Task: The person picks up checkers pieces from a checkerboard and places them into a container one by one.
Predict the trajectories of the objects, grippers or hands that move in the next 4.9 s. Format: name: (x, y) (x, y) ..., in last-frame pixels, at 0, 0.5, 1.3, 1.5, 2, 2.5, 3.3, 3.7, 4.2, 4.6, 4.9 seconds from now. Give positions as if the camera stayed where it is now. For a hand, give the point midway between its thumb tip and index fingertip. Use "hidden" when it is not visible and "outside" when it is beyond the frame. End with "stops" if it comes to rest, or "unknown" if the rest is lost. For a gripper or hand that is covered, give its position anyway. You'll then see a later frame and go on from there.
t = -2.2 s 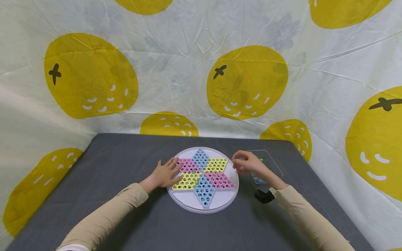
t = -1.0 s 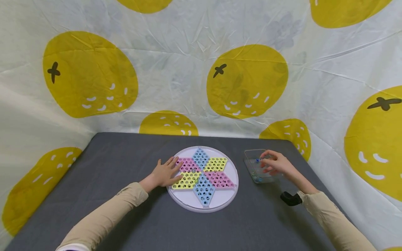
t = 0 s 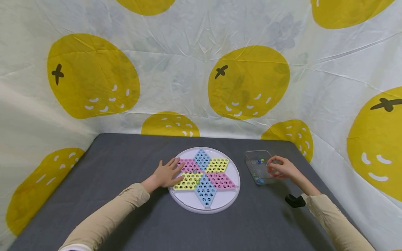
blue glass marble: (268, 165) (268, 165) (268, 165) (261, 175) hidden hidden hidden hidden hidden hidden hidden
right hand: (273, 165) (274, 165) (273, 165) (272, 165) (267, 163) (252, 164) (227, 169) (219, 171) (212, 174) (207, 179) (203, 182)

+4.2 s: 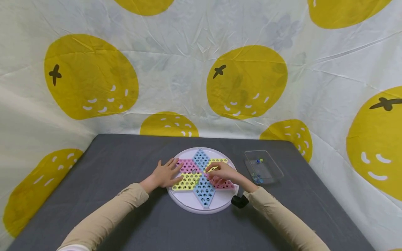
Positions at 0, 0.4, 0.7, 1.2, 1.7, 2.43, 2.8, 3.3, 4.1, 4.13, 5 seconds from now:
yellow glass marble: (197, 182) (197, 182) (197, 182) (197, 182) (197, 182) (201, 180) (208, 177) (217, 174) (237, 170) (237, 170) (256, 163)
right hand: (211, 174) (206, 179) (202, 182) (200, 185) (200, 184) (204, 184) (211, 180) (221, 176) (240, 171) (241, 171) (262, 163)

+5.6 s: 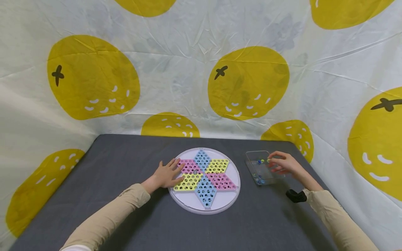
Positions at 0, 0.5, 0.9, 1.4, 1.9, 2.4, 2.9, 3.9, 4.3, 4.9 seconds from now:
yellow glass marble: (268, 160) (270, 161) (270, 162) (254, 170) stops
right hand: (274, 160) (276, 160) (275, 161) (275, 161) (274, 161) (265, 161) (253, 165) (234, 167) (225, 168) (212, 171)

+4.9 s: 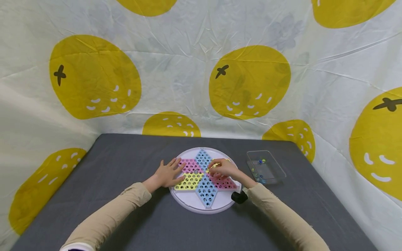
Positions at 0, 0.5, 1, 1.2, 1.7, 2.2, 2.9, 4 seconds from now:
right hand: (213, 171) (205, 172) (201, 173) stops

